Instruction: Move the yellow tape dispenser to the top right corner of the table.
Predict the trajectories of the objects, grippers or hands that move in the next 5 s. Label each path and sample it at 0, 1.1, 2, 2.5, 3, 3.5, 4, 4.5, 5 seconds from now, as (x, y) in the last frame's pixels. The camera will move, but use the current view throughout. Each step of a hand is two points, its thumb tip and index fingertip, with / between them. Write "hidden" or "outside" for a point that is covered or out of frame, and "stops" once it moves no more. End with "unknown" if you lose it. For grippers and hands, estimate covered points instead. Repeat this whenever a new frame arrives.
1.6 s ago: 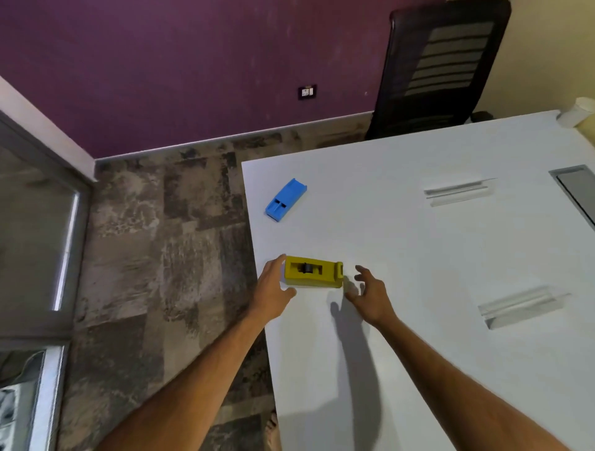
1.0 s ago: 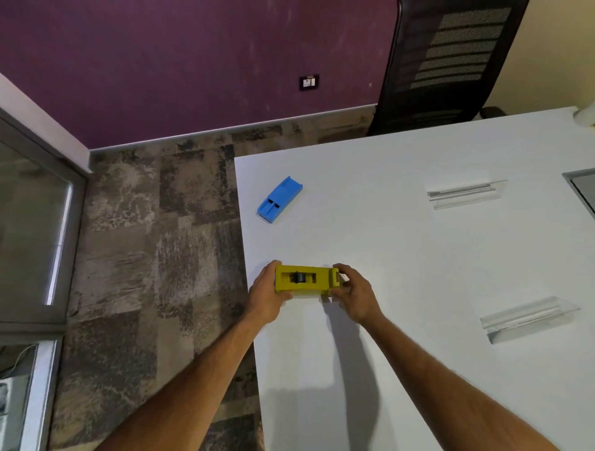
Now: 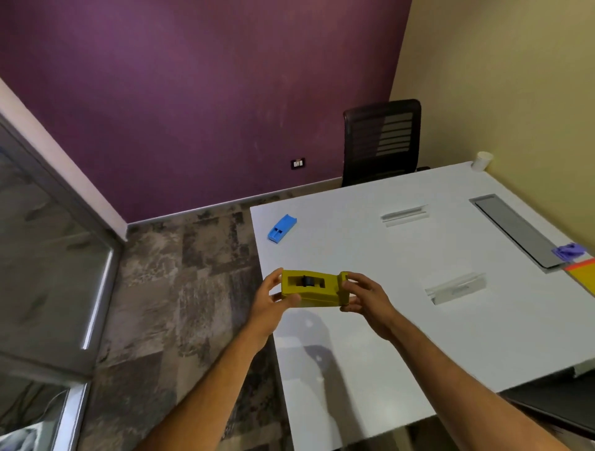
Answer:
yellow tape dispenser: (314, 287) (492, 361) (583, 272) outside (576, 226) (548, 228) (545, 231) stops
left hand: (300, 295)/(284, 273) (484, 393)/(465, 354) (582, 283)/(554, 263) outside/(572, 235) (576, 227)/(557, 220) (548, 230)/(530, 224) (547, 232)/(533, 226) (575, 232)/(547, 222) (568, 262)/(532, 246)
right hand: (344, 288)/(341, 281) (549, 349)/(532, 343) outside outside outside (578, 219)/(569, 220) (574, 224)/(564, 225) (587, 223)/(577, 215) (583, 250)/(558, 230)

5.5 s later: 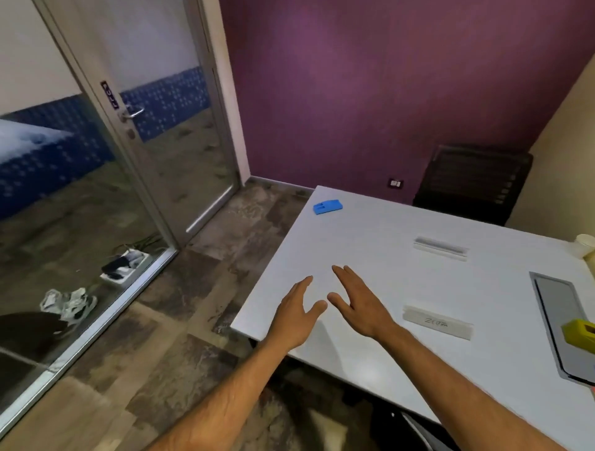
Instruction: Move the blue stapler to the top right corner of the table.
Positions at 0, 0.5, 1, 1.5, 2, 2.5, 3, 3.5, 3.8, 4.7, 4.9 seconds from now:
blue stapler: (327, 206) (327, 206) (327, 206) (327, 206) (327, 206) (327, 206) (327, 206) (327, 206) (327, 206) (325, 205) (332, 193)
left hand: (326, 298)/(312, 274) (185, 264)/(172, 250) (135, 205)/(126, 201) (170, 165)/(173, 159) (224, 143)/(228, 137) (268, 133)/(276, 131) (303, 135)/(315, 134) (325, 157)/(339, 158) (328, 171)/(341, 176) (332, 197)/(339, 204) (337, 185)/(346, 191)
right hand: (330, 293)/(335, 265) (193, 263)/(201, 243) (142, 213)/(148, 196) (171, 170)/(186, 162) (224, 146)/(238, 140) (267, 140)/(281, 136) (302, 140)/(318, 144) (319, 162)/(332, 167) (318, 176)/(327, 185) (318, 199)/(323, 207) (325, 187)/(332, 195)

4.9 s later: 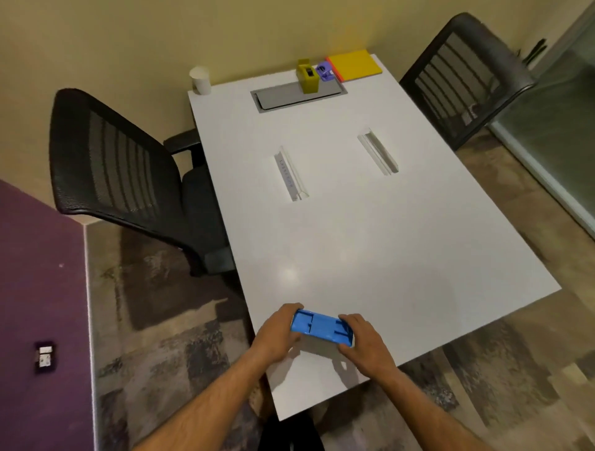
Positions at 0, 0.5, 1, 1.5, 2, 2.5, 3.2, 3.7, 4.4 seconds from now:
blue stapler: (323, 327) (246, 284) (146, 247) (125, 186) (182, 102) (219, 64) (255, 79) (263, 86) (262, 86)
left hand: (298, 336)/(300, 306) (214, 306)/(207, 267) (101, 264)/(106, 230) (83, 187)/(91, 161) (150, 95)/(160, 85) (194, 57)/(203, 52) (240, 73)/(242, 72) (251, 79)/(253, 77) (224, 85)/(226, 77)
right hand: (335, 344)/(337, 318) (274, 303)/(270, 271) (170, 266)/(177, 233) (142, 208)/(157, 182) (194, 121)/(210, 103) (225, 80)/(238, 67) (254, 87)/(268, 80) (260, 92)/(272, 88) (244, 87)/(255, 81)

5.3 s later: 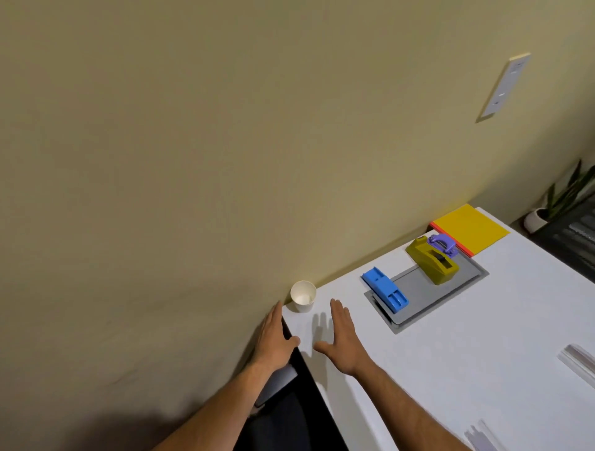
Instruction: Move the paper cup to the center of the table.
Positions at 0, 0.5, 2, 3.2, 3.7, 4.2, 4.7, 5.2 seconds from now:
white paper cup: (303, 293) (306, 293) outside outside outside outside outside outside
white paper cup: (303, 299) (306, 299) outside outside outside outside outside outside
left hand: (297, 339)/(277, 301) (304, 313)/(297, 291) outside outside outside outside outside unknown
right hand: (315, 340)/(337, 300) (303, 311)/(310, 288) outside unknown

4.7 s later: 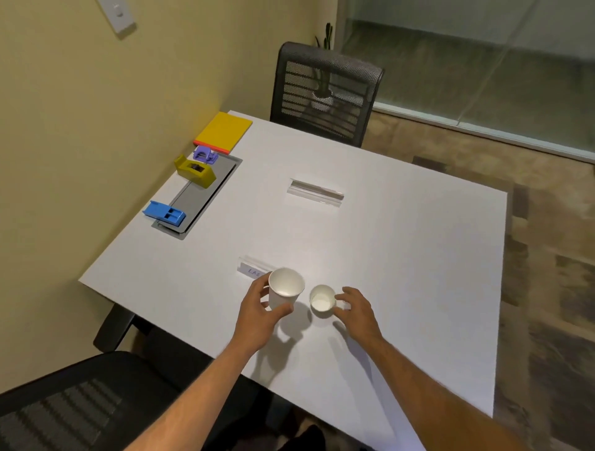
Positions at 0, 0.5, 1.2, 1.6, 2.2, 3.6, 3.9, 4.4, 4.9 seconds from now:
white paper cup: (284, 289) (418, 340) outside outside outside (472, 64) (456, 73) (407, 132) (370, 184)
left hand: (293, 309)/(278, 277) (422, 366)/(414, 324) outside outside outside (474, 66)/(471, 69) (459, 74)/(466, 77) (408, 131)/(416, 132) (375, 177)/(375, 183)
right hand: (336, 310)/(337, 300) (447, 369)/(446, 329) outside outside outside (469, 56)/(460, 53) (458, 57)/(443, 55) (419, 73)/(396, 71) (392, 97)/(372, 98)

